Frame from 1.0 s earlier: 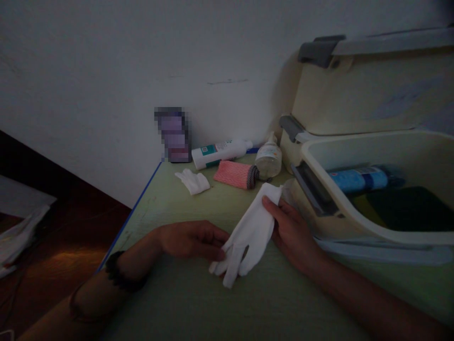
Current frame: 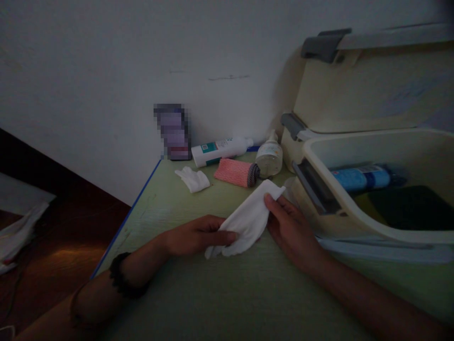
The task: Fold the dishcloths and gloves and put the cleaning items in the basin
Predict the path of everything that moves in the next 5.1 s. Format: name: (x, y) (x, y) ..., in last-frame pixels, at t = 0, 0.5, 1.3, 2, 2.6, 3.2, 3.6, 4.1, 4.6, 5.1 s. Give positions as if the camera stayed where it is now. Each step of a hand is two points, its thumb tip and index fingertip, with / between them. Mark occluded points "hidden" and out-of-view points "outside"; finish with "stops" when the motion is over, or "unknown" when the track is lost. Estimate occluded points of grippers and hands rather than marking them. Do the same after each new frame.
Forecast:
white glove: (247, 220) (247, 212) (243, 226) (231, 234) (231, 236) (225, 235) (228, 233) (239, 227) (243, 240) (243, 242)
left hand: (239, 239)/(243, 252) (229, 209)/(248, 225) (233, 222)/(248, 234) (234, 219)/(239, 226) (240, 224)/(244, 230) (238, 222)/(236, 230) (236, 217)/(237, 221) (242, 230)/(241, 215) (237, 237)/(235, 212) (237, 256)/(241, 229)
right hand: (264, 196)/(256, 195) (261, 202)/(265, 190) (261, 218)/(258, 209) (240, 247)/(232, 243) (237, 250)/(236, 251) (228, 262)/(224, 259) (241, 237)/(233, 230) (246, 220)/(244, 204) (247, 224)/(242, 216) (248, 222)/(246, 220)

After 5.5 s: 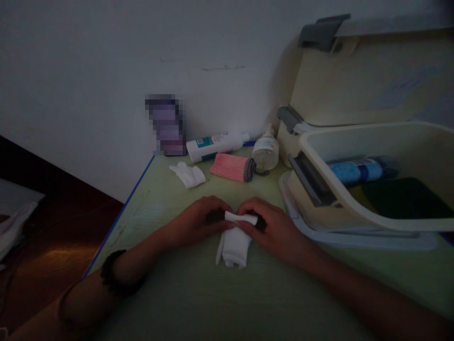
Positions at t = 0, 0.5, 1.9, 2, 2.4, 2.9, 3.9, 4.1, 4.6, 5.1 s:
white glove: (236, 240) (241, 229) (237, 228) (237, 227) (239, 229) (237, 229) stops
left hand: (234, 225)/(233, 219) (239, 241)/(235, 224) (216, 244)/(214, 243) (216, 239)/(215, 240) (222, 257)/(229, 256) (224, 244)/(224, 243) (223, 242)/(221, 237) (223, 243)/(220, 239) (226, 243)/(219, 239) (228, 233)/(227, 213)
right hand: (240, 223)/(239, 220) (245, 213)/(243, 205) (247, 222)/(248, 228) (247, 220)/(249, 227) (246, 224)/(248, 230) (245, 259)/(229, 248) (248, 240)/(238, 235) (250, 241)/(238, 238) (246, 241)/(236, 234) (255, 254)/(231, 256)

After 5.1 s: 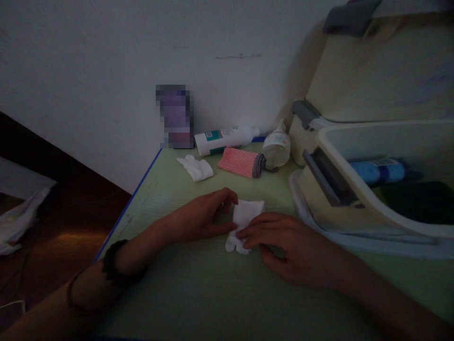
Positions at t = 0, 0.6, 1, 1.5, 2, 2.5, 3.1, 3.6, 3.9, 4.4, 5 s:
white glove: (244, 221) (247, 223) (246, 225) (246, 225) (246, 227) (246, 227) (251, 208) (252, 211) (250, 206) (246, 203) (244, 204)
left hand: (235, 227)/(234, 208) (244, 238)/(239, 213) (242, 240)/(242, 210) (239, 238)/(242, 206) (239, 241)/(243, 206) (238, 241)/(247, 214) (244, 215)/(258, 215) (248, 220)/(258, 229) (246, 204)/(258, 213) (246, 211)/(246, 199) (240, 207)/(244, 178)
right hand: (263, 250)/(238, 250) (252, 233)/(248, 216) (254, 237)/(249, 216) (253, 240)/(252, 204) (255, 214)/(254, 195) (251, 222)/(248, 215) (259, 205)/(255, 193) (267, 196)/(263, 194) (267, 197)/(266, 194) (267, 201)/(257, 188) (264, 202)/(249, 193)

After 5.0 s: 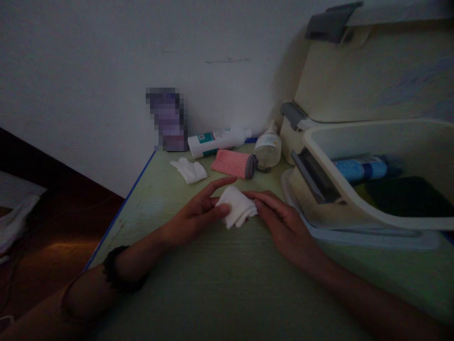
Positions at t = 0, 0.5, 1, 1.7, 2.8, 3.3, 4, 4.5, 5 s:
left hand: (231, 208)/(235, 179) (232, 210)/(235, 189) (233, 207)/(235, 187) (235, 212)/(236, 192) (236, 214)/(236, 208) (232, 201)/(233, 199) (231, 200)/(227, 196) (234, 210)/(230, 198) (237, 215)/(235, 206)
right hand: (255, 202)/(240, 194) (247, 214)/(235, 204) (250, 210)/(242, 221) (247, 214)/(239, 215) (242, 217)/(239, 215) (254, 204)/(253, 219) (253, 201)/(251, 208) (243, 216)/(243, 215) (243, 213)/(243, 209)

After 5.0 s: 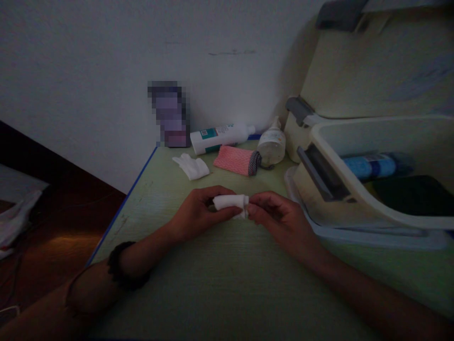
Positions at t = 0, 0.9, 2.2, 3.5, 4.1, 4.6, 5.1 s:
white glove: (232, 204) (237, 210) (422, 173) (363, 193) (368, 197) stops
white glove: (192, 167) (192, 167) (192, 167) (192, 167) (192, 167) (190, 163) (226, 186)
left hand: (240, 212)/(238, 203) (242, 219)/(235, 201) (355, 151)/(359, 132) (346, 137)/(333, 129) (307, 132)/(299, 140) (208, 178)/(207, 162) (218, 188)/(222, 186)
right hand: (246, 210)/(246, 206) (248, 207)/(250, 204) (378, 177)/(351, 177) (342, 189)/(340, 198) (353, 124)/(336, 136) (242, 202)/(235, 207) (245, 206)/(239, 186)

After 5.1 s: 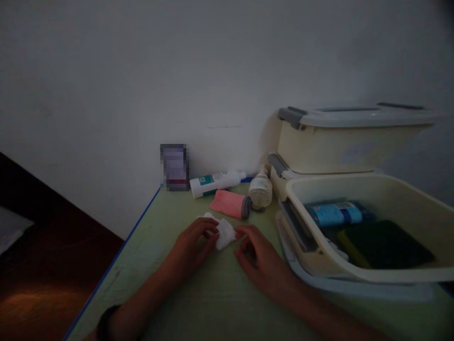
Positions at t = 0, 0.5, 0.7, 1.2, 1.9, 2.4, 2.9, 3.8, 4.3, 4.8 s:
white glove: (222, 231) (225, 243) (225, 240) (215, 231) (221, 289) (221, 272) (224, 285) (227, 297) stops
left hand: (214, 236)/(218, 233) (216, 244)/(221, 241) (210, 240)/(215, 246) (199, 227)/(191, 233) (221, 245)/(219, 240) (216, 247)/(215, 241) (221, 248)/(219, 231) (223, 250)/(221, 247) (224, 254)/(217, 251) (219, 250)/(212, 254)
right hand: (239, 254)/(233, 233) (238, 260)/(233, 234) (245, 254)/(237, 247) (246, 248)/(238, 248) (243, 266)/(228, 263) (239, 246)/(242, 229) (239, 256)/(237, 259) (238, 255)/(237, 246) (238, 253)/(238, 251) (243, 250)/(244, 250)

